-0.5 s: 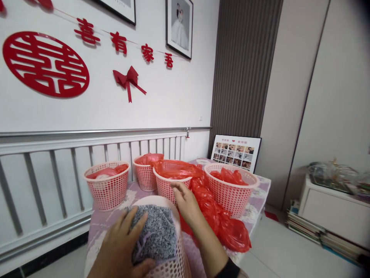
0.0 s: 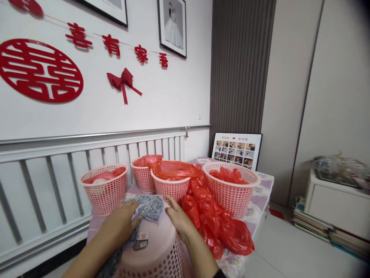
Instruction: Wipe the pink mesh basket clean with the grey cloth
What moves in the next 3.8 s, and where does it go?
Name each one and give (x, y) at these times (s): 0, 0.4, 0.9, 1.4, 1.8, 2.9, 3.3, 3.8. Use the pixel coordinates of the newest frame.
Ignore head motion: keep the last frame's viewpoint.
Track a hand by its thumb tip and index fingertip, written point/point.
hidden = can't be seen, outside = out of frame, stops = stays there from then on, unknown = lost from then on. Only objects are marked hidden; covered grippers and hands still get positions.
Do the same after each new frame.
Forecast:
grey cloth with purple trim: (145, 211) (146, 212) (161, 247) (152, 220) (141, 213) (146, 206) (172, 221) (134, 210)
pink mesh basket: (150, 251) (149, 249) (148, 249) (152, 255) (150, 256) (151, 239) (151, 244) (152, 242)
left hand: (142, 216)/(145, 206) (150, 205)/(161, 198) outside/(153, 249) (155, 210)/(163, 199) (146, 205)/(151, 199) (151, 195)/(157, 191) (168, 216)/(181, 210) (137, 203)/(144, 200)
right hand: (162, 206)/(161, 195) (165, 210)/(162, 192) (165, 209)/(161, 197) (163, 204)/(157, 200) (166, 206)/(160, 199) (145, 255)/(150, 234) (143, 255)/(149, 235) (146, 252)/(151, 235)

